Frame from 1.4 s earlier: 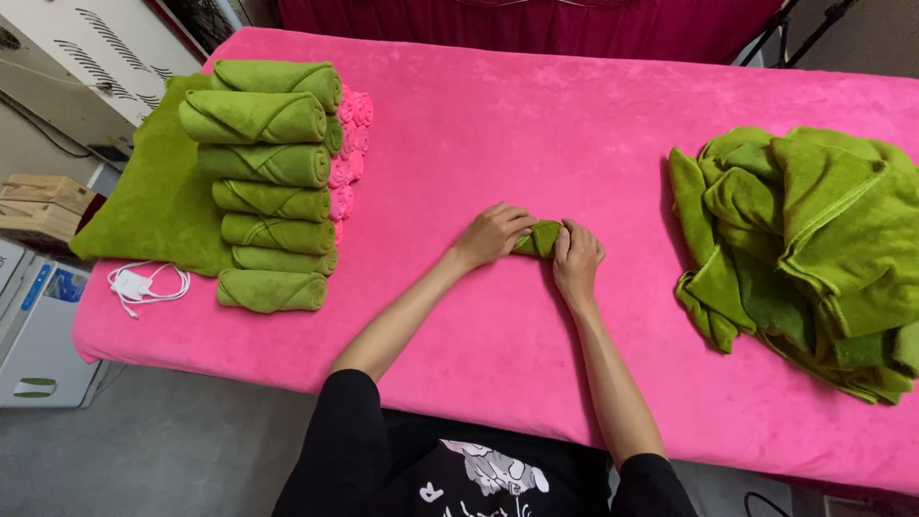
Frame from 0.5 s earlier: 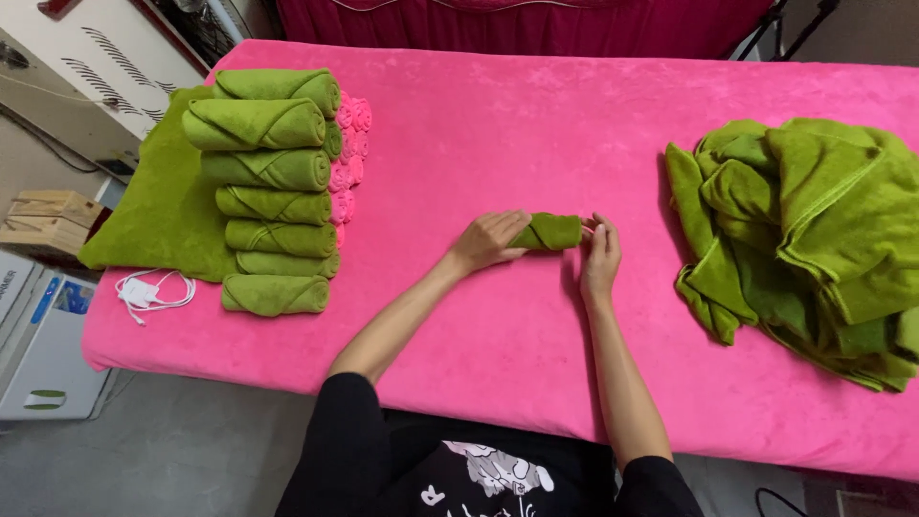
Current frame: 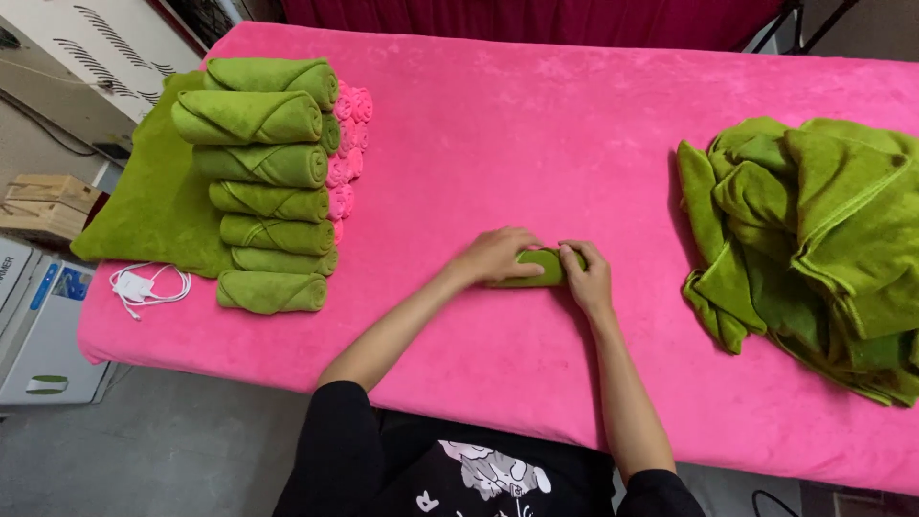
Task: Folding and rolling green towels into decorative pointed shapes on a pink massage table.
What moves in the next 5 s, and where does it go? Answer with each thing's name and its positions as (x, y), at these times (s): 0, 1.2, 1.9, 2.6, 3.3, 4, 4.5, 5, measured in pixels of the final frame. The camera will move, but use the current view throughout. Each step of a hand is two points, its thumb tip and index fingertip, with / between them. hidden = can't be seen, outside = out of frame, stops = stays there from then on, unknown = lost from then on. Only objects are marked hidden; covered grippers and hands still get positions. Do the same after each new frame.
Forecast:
rolled green towel: (527, 269) (558, 219) (560, 223) (365, 268) (246, 303) (258, 282) (254, 270) (254, 270)
left hand: (542, 272)/(542, 249) (532, 249)/(553, 203) (544, 241)/(552, 209) (403, 267)/(395, 250) (292, 305)/(246, 260) (282, 297)/(296, 255) (508, 299)/(515, 287) (551, 293)/(555, 288)
right hand: (561, 245)/(558, 240) (598, 230)/(592, 220) (624, 226)/(614, 216) (605, 234)/(599, 225) (598, 243)/(595, 234) (597, 244)/(594, 235) (587, 253)/(590, 243) (737, 306)/(735, 295)

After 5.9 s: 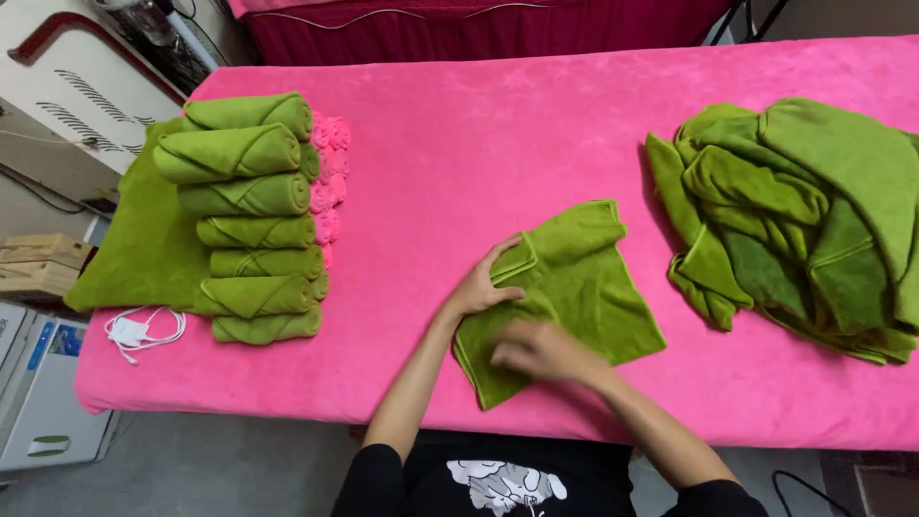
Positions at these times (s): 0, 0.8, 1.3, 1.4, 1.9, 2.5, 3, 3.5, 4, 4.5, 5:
green towel: (563, 299) (518, 298) (509, 294) (508, 295) (506, 213) (443, 24) (485, 206) (485, 261) (487, 266) (506, 243) (509, 214)
left hand: (529, 293)/(522, 238) (438, 235)/(439, 227) (418, 262)/(423, 261) (416, 269)/(423, 268) (382, 110)/(395, 104) (209, 9)/(259, 25) (382, 339)/(401, 331) (382, 419)/(388, 426) (378, 364)/(387, 366) (475, 205)/(477, 202) (461, 149)/(461, 148)
right hand: (501, 351)/(496, 344) (572, 245)/(572, 229) (572, 246)/(565, 240) (571, 253)/(565, 249) (614, 112)/(610, 107) (797, 29)/(778, 32) (578, 332)/(571, 331) (595, 419)/(590, 424) (623, 384)/(609, 382) (572, 197)/(573, 192) (569, 140)/(567, 137)

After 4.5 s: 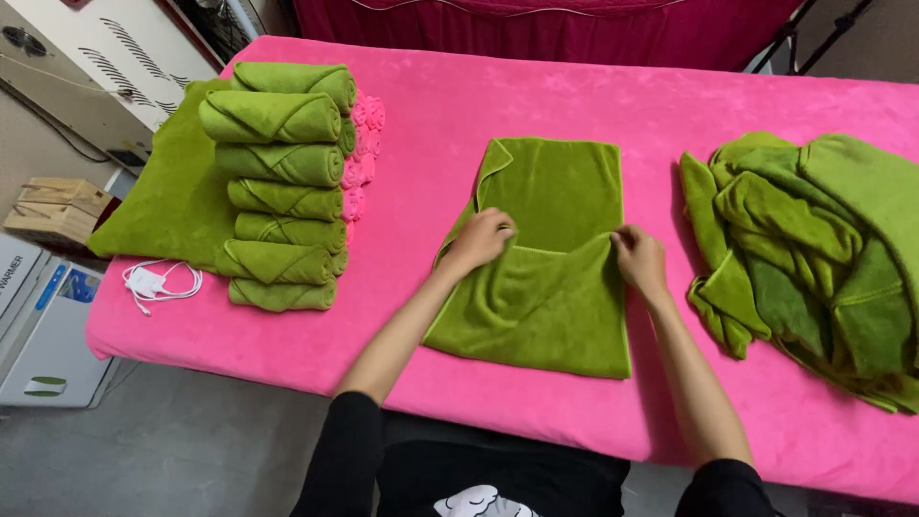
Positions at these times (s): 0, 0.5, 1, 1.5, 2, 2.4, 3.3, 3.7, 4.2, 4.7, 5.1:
green towel: (538, 273) (544, 234) (530, 231) (537, 233) (552, 184) (595, 161) (631, 509) (571, 471) (530, 293) (526, 267) (529, 266)
left hand: (512, 231)/(514, 228) (502, 170)/(502, 169) (481, 164)/(479, 162) (477, 173)/(474, 172) (461, 111)/(461, 103) (446, 55)/(446, 53) (319, 200)/(318, 202) (312, 305)/(308, 318) (448, 171)/(450, 164) (456, 169)/(457, 169) (500, 185)/(508, 175)
right hand: (612, 235)/(613, 230) (614, 174)/(612, 171) (592, 160)/(590, 158) (603, 164)/(604, 156) (670, 94)/(684, 73) (818, 77)/(845, 63) outside outside (665, 206)/(676, 196) (615, 188)/(621, 181) (579, 191)/(577, 181)

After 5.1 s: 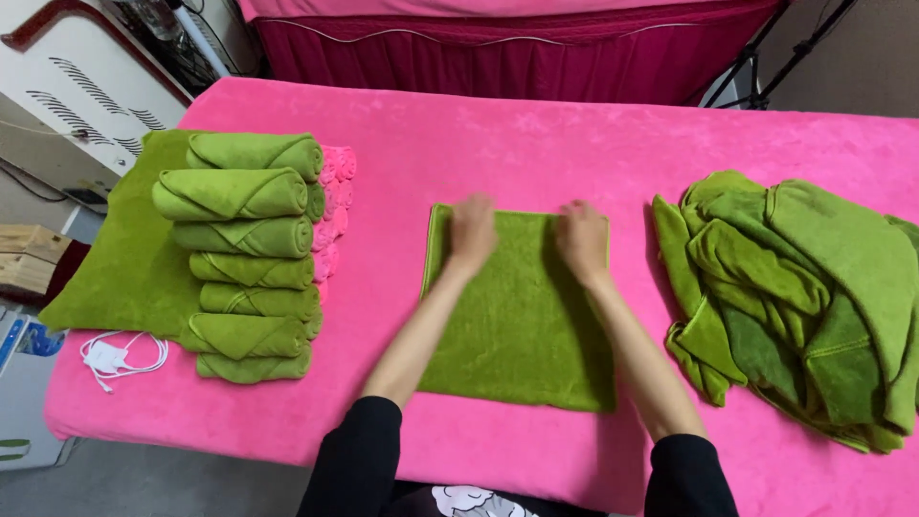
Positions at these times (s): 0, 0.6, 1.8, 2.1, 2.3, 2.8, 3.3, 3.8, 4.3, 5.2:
left hand: (482, 217)/(491, 207) (473, 227)/(463, 205) (480, 284)/(466, 257) (499, 319)/(490, 288) (472, 328)/(460, 296) (502, 418)/(519, 352) outside/(647, 444) (630, 505)/(638, 443) (598, 433)/(621, 406) (499, 359)/(500, 326)
right hand: (565, 220)/(562, 210) (555, 236)/(566, 219) (555, 291)/(571, 272) (512, 324)/(518, 298) (518, 352)/(530, 319) (570, 422)/(575, 377) (618, 414)/(623, 380) (483, 441)/(460, 373) (381, 459)/(358, 427) (504, 351)/(504, 326)

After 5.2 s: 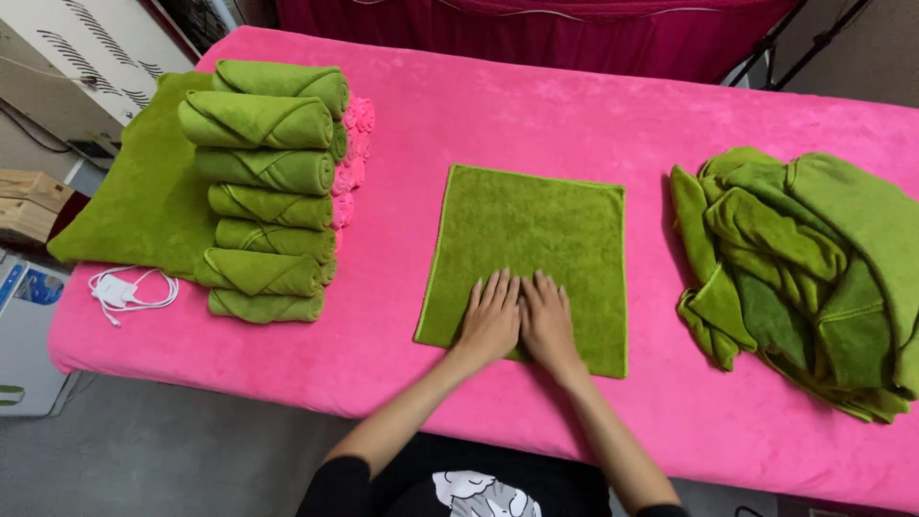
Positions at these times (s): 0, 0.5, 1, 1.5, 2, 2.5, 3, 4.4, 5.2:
left hand: (516, 310)/(517, 279) (514, 195)/(511, 177) (471, 168)/(454, 162) (473, 171)/(452, 158) (492, 215)/(493, 195) (475, 287)/(476, 255) (504, 221)/(495, 192) (475, 189)/(455, 173) (485, 165)/(479, 161)
right hand: (520, 303)/(522, 280) (559, 202)/(560, 186) (579, 191)/(586, 176) (518, 169)/(527, 157) (497, 200)/(494, 186) (496, 207)/(495, 192) (457, 341)/(470, 301) (522, 178)/(525, 158) (426, 240)/(421, 252)

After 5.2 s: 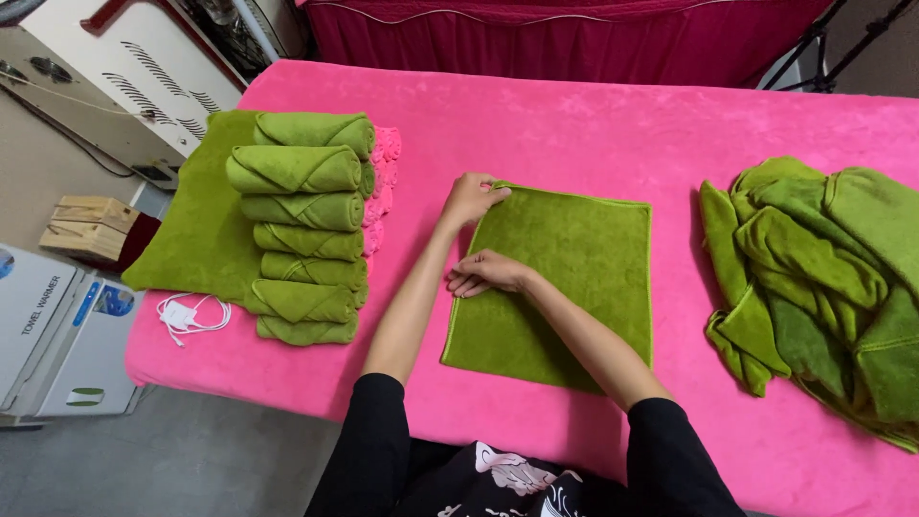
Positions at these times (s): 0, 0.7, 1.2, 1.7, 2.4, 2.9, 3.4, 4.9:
green towel: (554, 287) (550, 290) (549, 298) (558, 301) (555, 298) (551, 303) (552, 298) (550, 313)
left hand: (507, 190)/(501, 185) (515, 194)/(514, 189) (533, 219)/(536, 214) (562, 282)/(568, 273) (572, 308)/(577, 305) (497, 321)/(491, 310) (534, 305)/(521, 315) (530, 308)/(519, 273)
right hand: (450, 268)/(445, 279) (526, 219)/(521, 227) (578, 198)/(569, 198) (609, 189)/(593, 191) (604, 197)/(598, 193) (585, 199)/(586, 187) (574, 201)/(563, 192) (507, 256)/(516, 220)

